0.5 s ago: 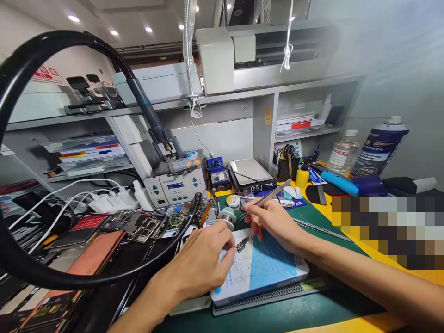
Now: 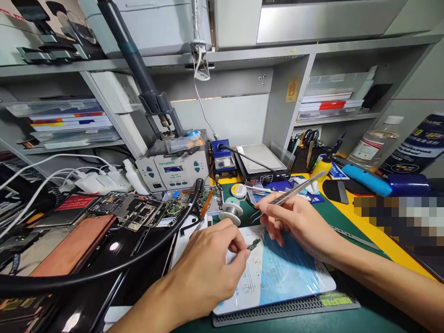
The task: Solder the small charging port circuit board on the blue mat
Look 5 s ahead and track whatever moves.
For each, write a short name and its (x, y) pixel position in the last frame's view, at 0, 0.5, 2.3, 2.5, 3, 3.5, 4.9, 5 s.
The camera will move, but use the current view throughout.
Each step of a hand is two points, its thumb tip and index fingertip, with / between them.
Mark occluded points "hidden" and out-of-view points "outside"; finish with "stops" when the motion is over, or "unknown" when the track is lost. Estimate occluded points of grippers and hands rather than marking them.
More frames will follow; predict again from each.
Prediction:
metal tweezers: (288, 195) (299, 206) (289, 224) (294, 214) (292, 212) (287, 208) stops
small charging port circuit board: (251, 246) (248, 256) (254, 259) (252, 256) (251, 256) stops
left hand: (241, 249)/(242, 258) (233, 255)/(237, 265) (231, 255)/(242, 265) (234, 251)/(242, 260) stops
right hand: (254, 203)/(261, 213) (260, 218)/(265, 229) (256, 232)/(265, 247) (256, 234)/(264, 243) (260, 228)/(266, 241) (260, 232)/(264, 233) (256, 233)/(259, 233) (252, 231)/(255, 231)

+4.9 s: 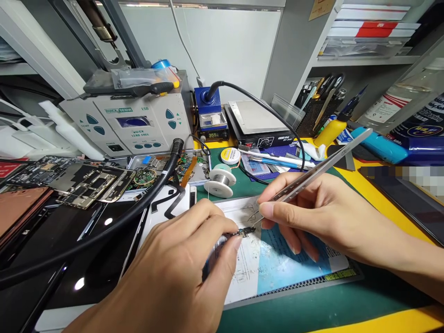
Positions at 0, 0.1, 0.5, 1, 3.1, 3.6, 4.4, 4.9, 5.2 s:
right hand: (258, 211)/(259, 208) (254, 210)/(254, 206) (258, 225)/(266, 216) (249, 209)/(251, 203) (257, 214)/(269, 209) (256, 207)/(263, 205) (254, 210)/(263, 204) (253, 215)/(265, 207) (252, 214)/(266, 208)

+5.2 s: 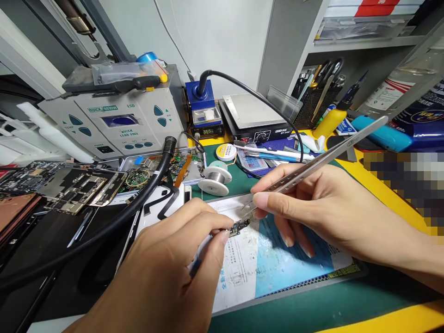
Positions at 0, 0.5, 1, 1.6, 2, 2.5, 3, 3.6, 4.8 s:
small charging port circuit board: (237, 228) (237, 228) (237, 228) (236, 228) (243, 235) (243, 235) (243, 234) (242, 233) (242, 230)
left hand: (219, 234)/(231, 230) (218, 232)/(232, 233) (218, 233)/(233, 235) (215, 230)/(231, 232) (220, 242)/(238, 242) (219, 236)/(238, 233) (218, 238)/(237, 236) (218, 237)/(237, 235) (222, 236)/(231, 246)
right hand: (247, 213)/(262, 206) (249, 210)/(261, 215) (249, 210)/(262, 214) (251, 206)/(262, 204) (258, 192)/(264, 196) (259, 187)/(264, 198) (258, 197)/(262, 198) (253, 195)/(261, 198) (257, 196)/(267, 203)

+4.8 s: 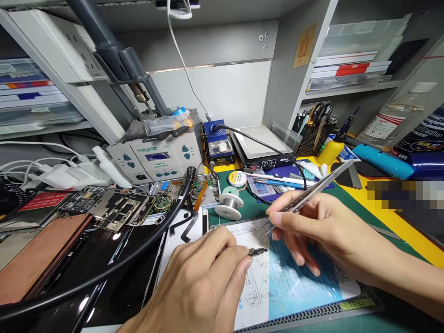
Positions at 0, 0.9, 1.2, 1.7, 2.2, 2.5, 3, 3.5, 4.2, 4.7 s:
metal tweezers: (307, 198) (312, 210) (311, 207) stops
left hand: (238, 257)/(245, 267) (239, 257)/(243, 270) (235, 257)/(244, 270) (234, 254)/(246, 264) (236, 258)/(246, 260) (239, 258)/(251, 257) stops
right hand: (266, 222)/(275, 228) (271, 231)/(275, 238) (271, 228)/(279, 235) (274, 226)/(281, 232) (273, 224)/(281, 231) (272, 223)/(280, 230) (273, 227)/(281, 233) (272, 229)/(279, 236) (272, 228)/(280, 235) (270, 233)/(277, 237)

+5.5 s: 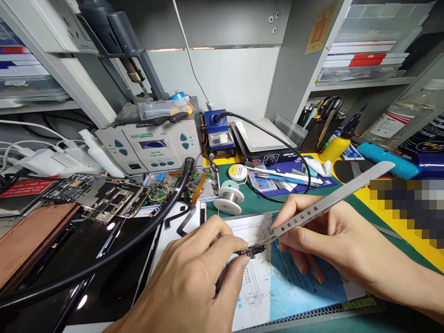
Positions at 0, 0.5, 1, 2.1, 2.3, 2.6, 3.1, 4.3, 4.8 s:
metal tweezers: (323, 204) (322, 205) (322, 204) (314, 192) (332, 197) (333, 200) (315, 193) (319, 200) (318, 201)
left hand: (233, 252)/(250, 257) (233, 252)/(251, 258) (234, 253)/(252, 259) (235, 254)/(253, 258) (236, 255)/(254, 259) (235, 253)/(253, 257) (254, 251)/(251, 249) (231, 255)/(244, 262) (229, 255)/(244, 263)
right hand: (273, 235)/(281, 238) (274, 240)/(283, 242) (275, 243)/(282, 241) (265, 225)/(283, 236) (264, 223)/(292, 235) (265, 214)/(292, 231) (262, 216)/(288, 229) (263, 222)/(294, 242) (260, 213)/(288, 234)

